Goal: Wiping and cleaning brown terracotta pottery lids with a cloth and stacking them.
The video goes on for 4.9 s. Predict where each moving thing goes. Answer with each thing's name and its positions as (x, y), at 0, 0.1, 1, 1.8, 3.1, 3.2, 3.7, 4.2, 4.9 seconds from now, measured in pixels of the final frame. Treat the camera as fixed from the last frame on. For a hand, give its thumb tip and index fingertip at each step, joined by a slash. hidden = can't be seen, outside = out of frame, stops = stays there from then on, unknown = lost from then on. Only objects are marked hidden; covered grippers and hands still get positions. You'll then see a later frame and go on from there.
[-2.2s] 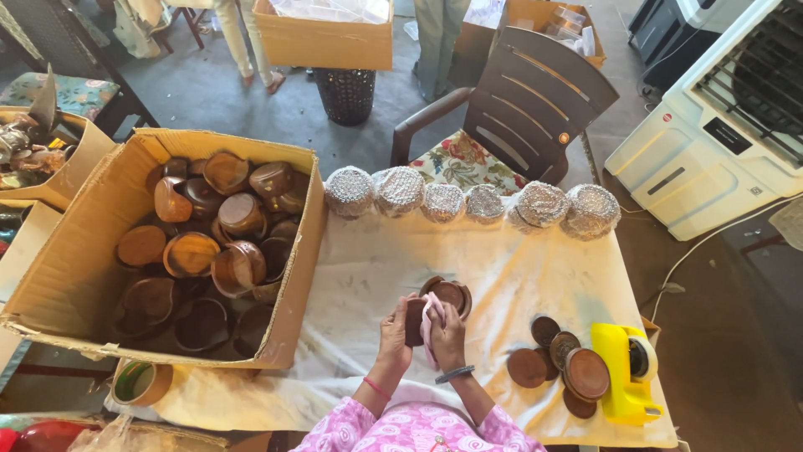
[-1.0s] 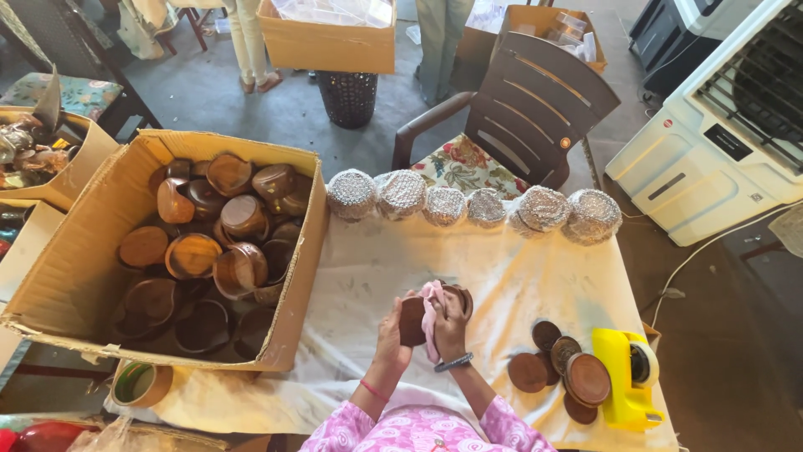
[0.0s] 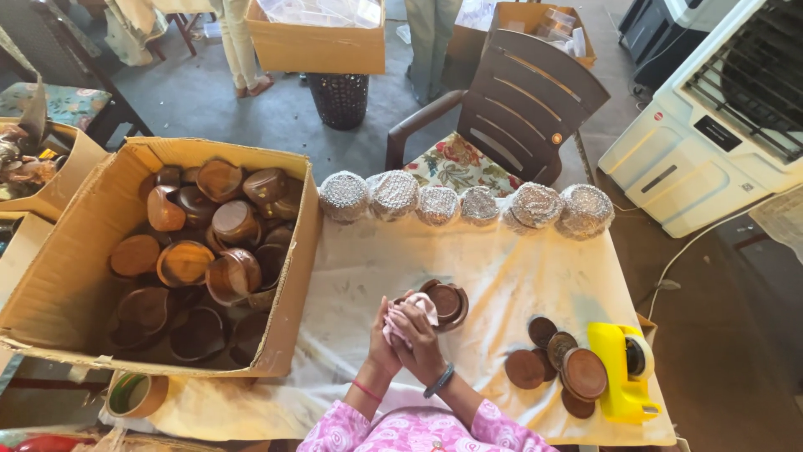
round brown lid: (401, 316) (402, 318) (418, 336) (440, 303) (447, 305) stops
pink wiping cloth: (413, 311) (419, 305) (481, 353) (489, 374) (494, 371) (495, 370) (488, 357) (513, 326) (505, 316)
left hand: (382, 301)/(411, 293) (383, 299)/(412, 291) (414, 323)/(416, 331) (428, 311)/(422, 292) (411, 306)/(397, 291) (401, 320)/(391, 309) (392, 343)/(399, 340) stops
right hand: (394, 334)/(391, 313) (397, 322)/(397, 303) (477, 348)/(482, 345) (482, 371)/(489, 362) (485, 370)/(492, 359) (486, 371)/(493, 360) (481, 352)/(486, 349) (491, 331)/(502, 308) (464, 309)/(462, 309)

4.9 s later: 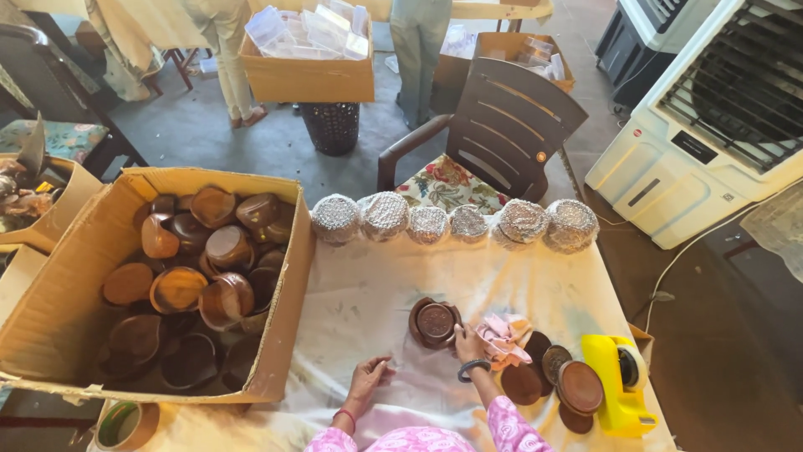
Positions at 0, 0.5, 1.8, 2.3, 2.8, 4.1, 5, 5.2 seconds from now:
small bubble wrap piece: hidden hidden hidden hidden outside (389, 355) (300, 402) outside
left hand: (385, 359)/(392, 356) (381, 356)/(388, 352) (282, 409)/(281, 400) outside outside (366, 349)/(380, 349) (269, 393)/(270, 386) outside
right hand: (456, 323)/(454, 324) (460, 347)/(466, 334) unknown

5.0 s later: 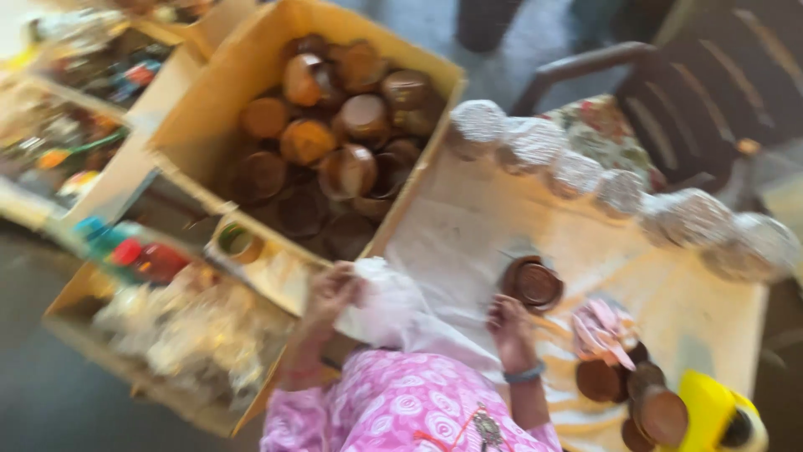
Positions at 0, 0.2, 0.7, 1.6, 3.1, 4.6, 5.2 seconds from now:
small bubble wrap piece: (383, 301) (201, 291) hidden hidden hidden hidden hidden
clear bubble wrap sheet: hidden hidden hidden (243, 322) (288, 307) (465, 306) (493, 298)
left hand: (359, 280)/(361, 275) (169, 294)/(170, 290) (275, 333)/(277, 332) (260, 312)/(257, 308) (325, 317)/(319, 301) (434, 323)/(431, 309) (482, 276)/(479, 274)
right hand: (509, 301)/(499, 298) (516, 315)/(511, 315) (494, 318)/(493, 318) (499, 317)/(498, 317) (334, 313)/(331, 288) (526, 316)/(523, 333) (527, 325)/(540, 314)

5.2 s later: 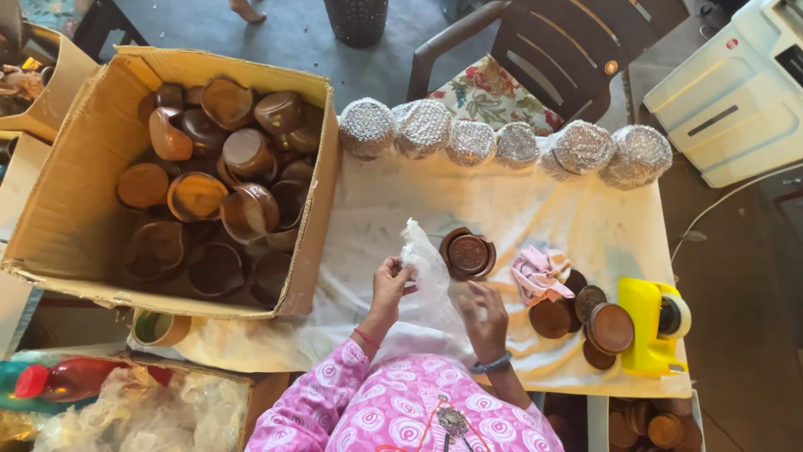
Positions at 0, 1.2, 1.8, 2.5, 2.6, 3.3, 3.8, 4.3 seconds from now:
clear bubble wrap sheet: (429, 282) (432, 276) (437, 281) (408, 248) (422, 272) (422, 295) (425, 284) (446, 289)
left hand: (412, 266)/(409, 264) (383, 250)/(384, 249) (425, 272)/(410, 256) (405, 261)/(409, 248) (398, 259)/(404, 247) (392, 243)/(392, 257) (429, 278)/(425, 254) (401, 269)/(401, 254)
right hand: (460, 298)/(470, 283) (490, 264)/(481, 265) (480, 278)/(470, 270) (435, 272)/(444, 257) (449, 264)/(450, 260) (482, 270)/(477, 260) (449, 274)/(444, 263) (506, 264)/(502, 259)

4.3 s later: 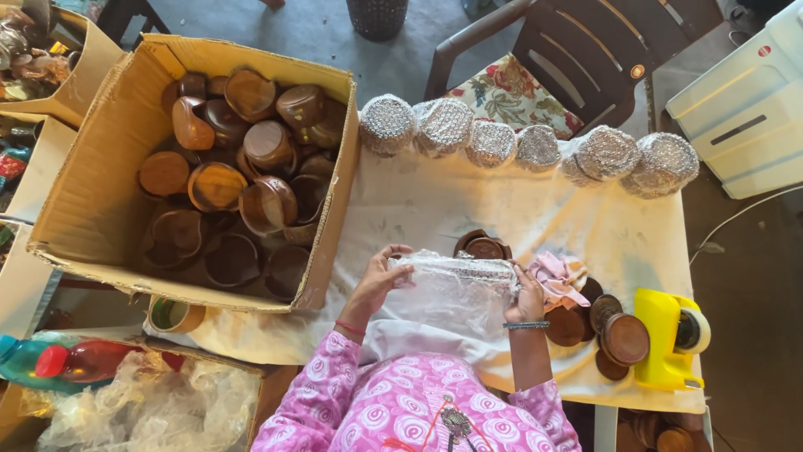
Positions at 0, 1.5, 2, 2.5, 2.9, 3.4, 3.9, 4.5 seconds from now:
clear bubble wrap sheet: (454, 289) (470, 272) (480, 262) (467, 254) (474, 246) (480, 252) stops
left hand: (411, 267)/(410, 251) (420, 274)/(424, 231) (432, 248)/(439, 211) (423, 240)/(424, 211) (477, 266)/(485, 225) (448, 277)/(469, 224) (445, 274)/(453, 225) (460, 283)/(486, 232)
right hand: (516, 265)/(512, 260) (529, 283)/(534, 272) (529, 276)/(538, 261) (478, 260)/(501, 238) (489, 258)/(501, 240) (476, 294)/(510, 242) (480, 296)/(503, 248) (478, 259)/(500, 228)

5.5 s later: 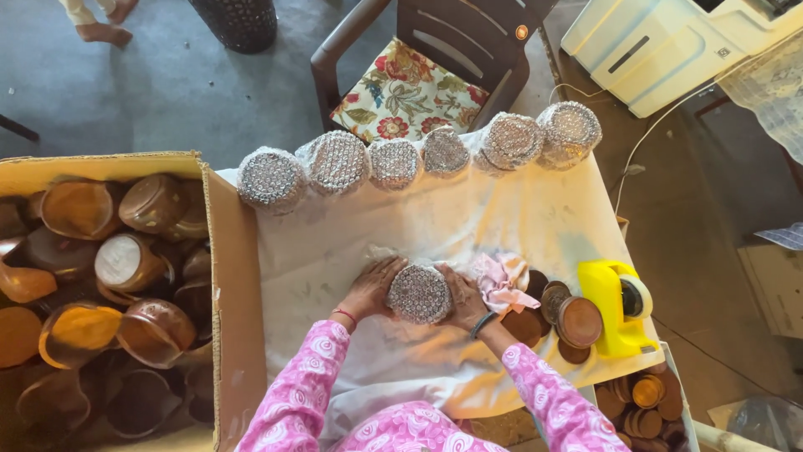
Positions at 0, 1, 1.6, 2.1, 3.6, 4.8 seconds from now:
brown round holder with stacked lids: (419, 293) (411, 282) (421, 285) (421, 285) (421, 285) (421, 275)
clear bubble wrap sheet: (419, 289) (409, 272) (408, 288) (420, 283) (415, 274) (422, 271)
left hand: (394, 322)/(404, 259) (386, 282)/(386, 292) (377, 325)/(375, 323) (405, 318)/(404, 322) (420, 287)/(419, 286) (415, 303)/(411, 281)
right hand: (431, 325)/(440, 264) (438, 277)/(438, 294) (481, 304)/(483, 297) (463, 320)/(461, 308) (445, 322)/(453, 298) (423, 312)/(426, 287)

